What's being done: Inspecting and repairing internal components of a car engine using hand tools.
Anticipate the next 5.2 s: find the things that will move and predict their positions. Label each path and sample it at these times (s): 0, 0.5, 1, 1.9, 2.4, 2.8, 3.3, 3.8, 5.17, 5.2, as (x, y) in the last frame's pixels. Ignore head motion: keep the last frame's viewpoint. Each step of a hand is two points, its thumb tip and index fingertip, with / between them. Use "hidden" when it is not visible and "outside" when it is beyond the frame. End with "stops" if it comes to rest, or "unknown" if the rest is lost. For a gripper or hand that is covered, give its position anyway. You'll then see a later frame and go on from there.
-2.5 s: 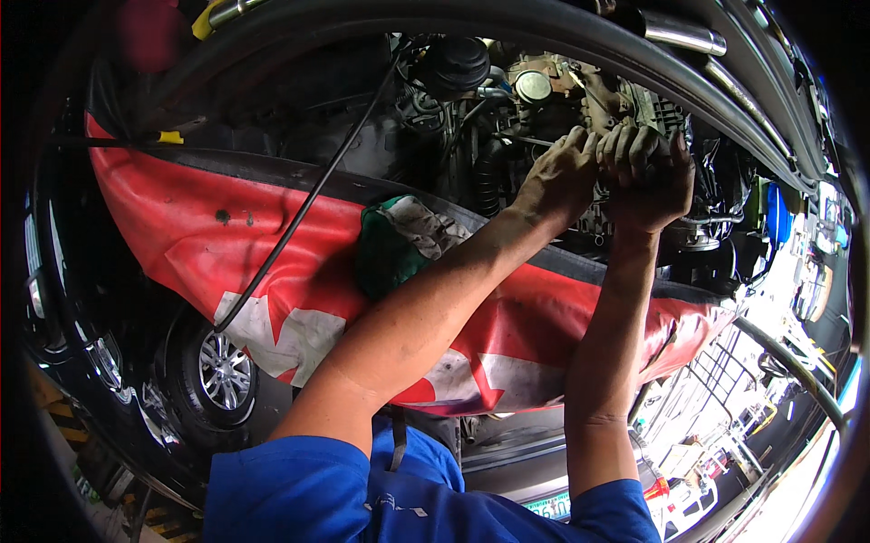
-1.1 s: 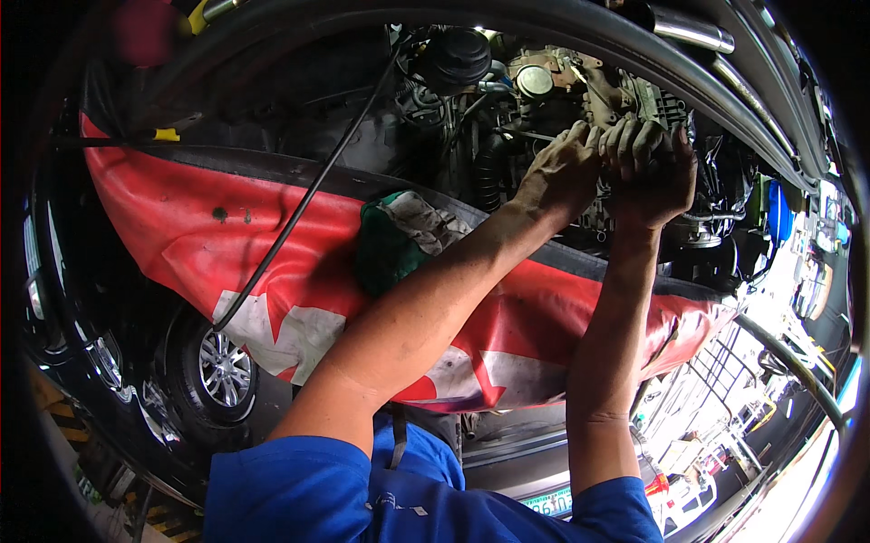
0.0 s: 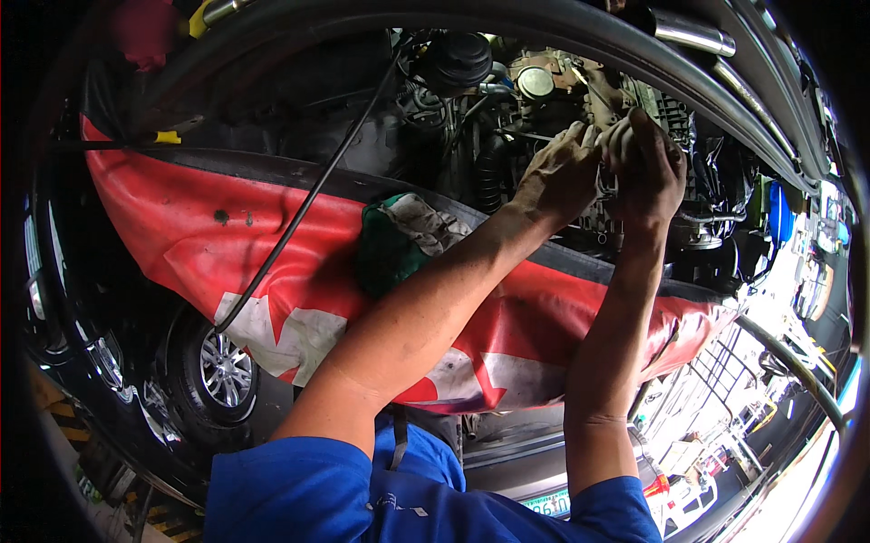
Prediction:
chrome socket wrench: (604, 149) (642, 158) hidden hidden hidden hidden hidden hidden (623, 156) (622, 156)
left hand: (593, 160)/(599, 137) (614, 171)/(612, 137) (607, 175)/(608, 154) (626, 170)/(623, 159) (631, 191)/(622, 170) (621, 199)/(618, 181) (624, 176)/(612, 161) (618, 189)/(610, 173) (611, 162)/(612, 144) (611, 162)/(611, 144)
right hand: (649, 120)/(628, 123) (680, 125)/(659, 128) (629, 123)/(610, 139) (641, 136)/(619, 168) (682, 150)/(648, 174) (691, 157)/(658, 188) (659, 139)/(625, 150) (653, 147)/(632, 165) (688, 131)/(668, 169) (685, 127)/(666, 167)

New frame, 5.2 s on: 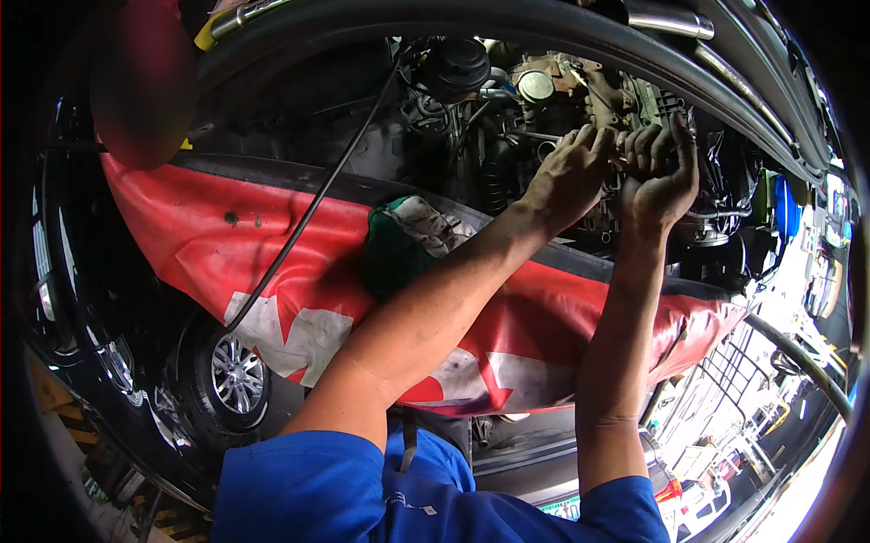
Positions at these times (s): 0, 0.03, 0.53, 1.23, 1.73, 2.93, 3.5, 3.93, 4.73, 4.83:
chrome socket wrench: (620, 153) (619, 154) (612, 152) (610, 150) (621, 146) hidden (623, 154) (641, 170) (609, 152) (609, 153)
left hand: (610, 160)/(609, 142) (609, 160)/(609, 142) (599, 164)/(604, 142) (601, 160)/(599, 142) (603, 157)/(602, 136) (628, 188)/(630, 164) (602, 163)/(608, 139) (610, 168)/(623, 150) (601, 164)/(606, 143) (600, 166)/(605, 143)
right hand: (682, 123)/(664, 163) (679, 120)/(662, 161) (670, 120)/(656, 160) (666, 118)/(650, 153) (650, 104)/(630, 96) (651, 129)/(635, 159) (680, 121)/(646, 129) (715, 145)/(683, 169) (682, 125)/(652, 164) (680, 125)/(651, 163)

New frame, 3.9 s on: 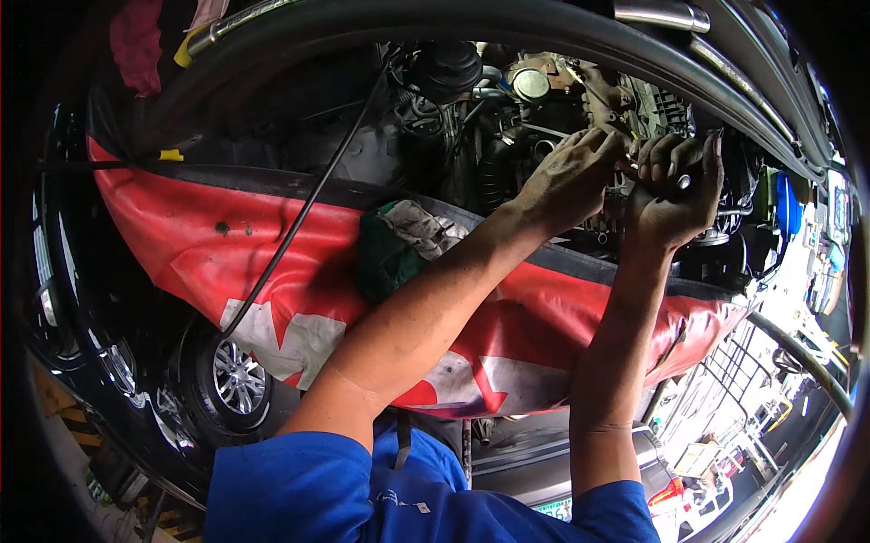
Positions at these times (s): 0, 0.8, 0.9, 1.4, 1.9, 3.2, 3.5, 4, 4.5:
chrome socket wrench: (639, 171) (607, 153) (606, 154) (606, 154) (603, 153) (611, 148) stops
left hand: (608, 169)/(620, 150) (599, 165)/(604, 143) (598, 167)/(603, 143) (599, 161)/(606, 134) (595, 160)/(598, 131) (594, 165)/(600, 138) (594, 166)/(597, 139) stops
right hand: (715, 146)/(681, 170) (681, 125)/(650, 165) (679, 125)/(649, 164) (680, 131)/(649, 166) (675, 128)/(649, 168) (667, 107)/(640, 145) (663, 110)/(637, 147) (665, 111)/(638, 149) (665, 113)/(643, 152)

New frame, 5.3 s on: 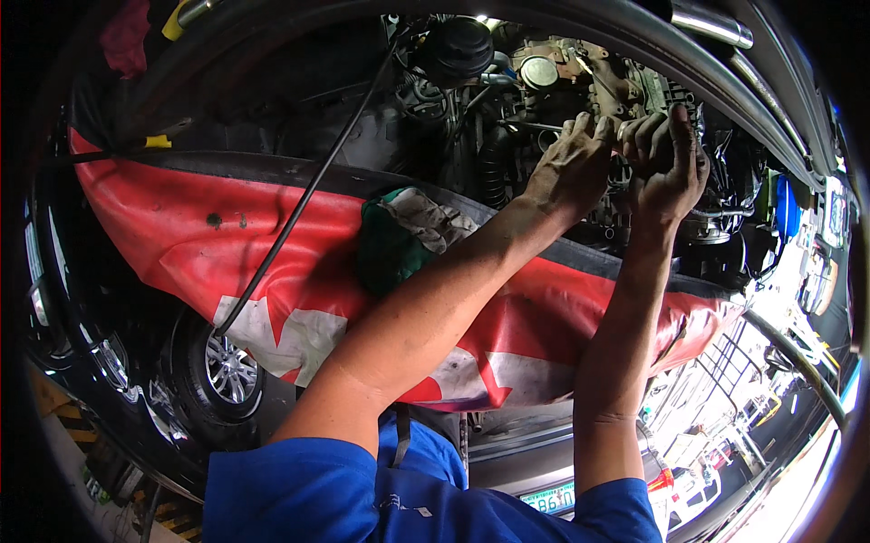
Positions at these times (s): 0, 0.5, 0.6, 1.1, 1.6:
chrome socket wrench: (620, 140) (635, 143) (649, 144) hidden hidden
left hand: (604, 150)/(602, 129) (612, 153)/(613, 138) (616, 160)/(619, 137) (646, 166)/(642, 143) (645, 163)/(636, 155)
right hand: (680, 114)/(658, 153) (690, 113)/(659, 117) (701, 118)/(670, 113) (659, 112)/(636, 118) (682, 133)/(648, 157)

